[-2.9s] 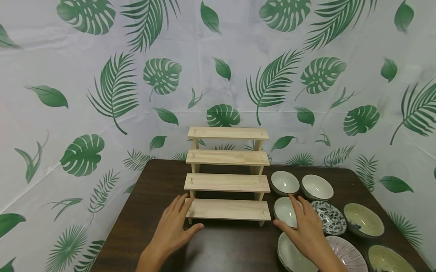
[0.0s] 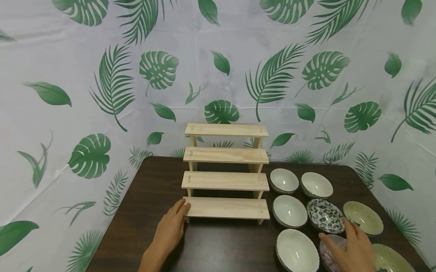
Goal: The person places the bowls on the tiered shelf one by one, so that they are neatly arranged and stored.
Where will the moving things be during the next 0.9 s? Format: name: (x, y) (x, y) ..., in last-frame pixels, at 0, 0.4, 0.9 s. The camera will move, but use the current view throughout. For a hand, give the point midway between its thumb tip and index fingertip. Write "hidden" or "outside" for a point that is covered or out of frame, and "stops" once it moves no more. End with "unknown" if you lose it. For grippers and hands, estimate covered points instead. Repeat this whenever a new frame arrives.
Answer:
right hand: (336, 226) (347, 231) (365, 239)

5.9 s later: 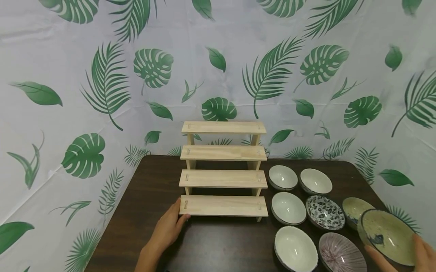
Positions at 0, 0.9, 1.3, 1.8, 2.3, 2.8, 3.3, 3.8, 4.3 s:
olive-green bowl with dark rim: (388, 237) (350, 212) (332, 202) (315, 187) (303, 177) (290, 169) (279, 158) (266, 151) (258, 144)
right hand: (399, 240) (358, 214) (340, 203) (321, 188) (307, 179) (295, 168) (283, 159) (271, 152) (262, 144)

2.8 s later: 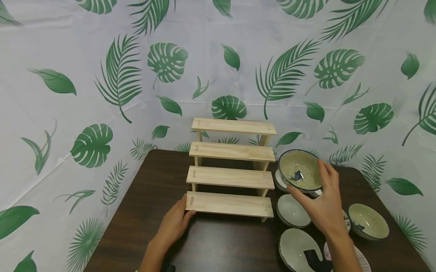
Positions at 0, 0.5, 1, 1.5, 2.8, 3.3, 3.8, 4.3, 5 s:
olive-green bowl with dark rim: (301, 171) (290, 160) (277, 152) (269, 144) (238, 131) (226, 126) (222, 124) (217, 120) (213, 117)
right hand: (306, 171) (294, 161) (282, 153) (274, 145) (243, 131) (230, 125) (227, 123) (222, 118) (218, 115)

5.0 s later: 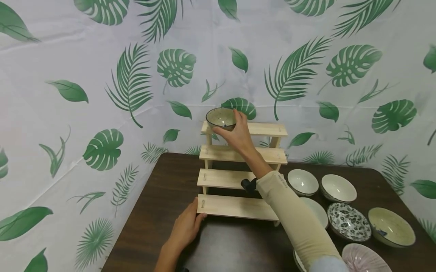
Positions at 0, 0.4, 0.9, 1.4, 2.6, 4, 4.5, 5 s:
right hand: (226, 117) (225, 117) (227, 115) (230, 117) (247, 143) (267, 164) (275, 171) (282, 178)

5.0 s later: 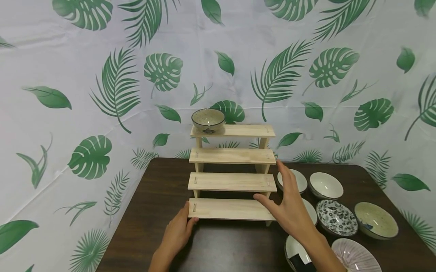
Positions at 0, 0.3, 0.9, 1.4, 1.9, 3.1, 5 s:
purple striped bowl: (357, 257) (357, 257) (357, 257) (357, 257) (357, 257) (357, 257) (345, 251)
right hand: (269, 177) (272, 181) (281, 187) (289, 196) (315, 200) (338, 231) (353, 253)

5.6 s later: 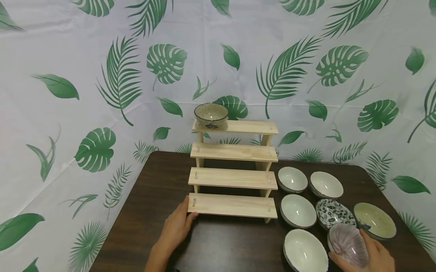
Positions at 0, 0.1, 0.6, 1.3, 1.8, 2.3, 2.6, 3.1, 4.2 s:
purple striped bowl: (348, 246) (348, 243) (341, 229) (330, 214) (326, 202) (316, 197) (309, 194) (301, 187) (289, 181)
right hand: (349, 243) (348, 238) (342, 224) (331, 209) (324, 198) (313, 193) (307, 189) (301, 183) (290, 173)

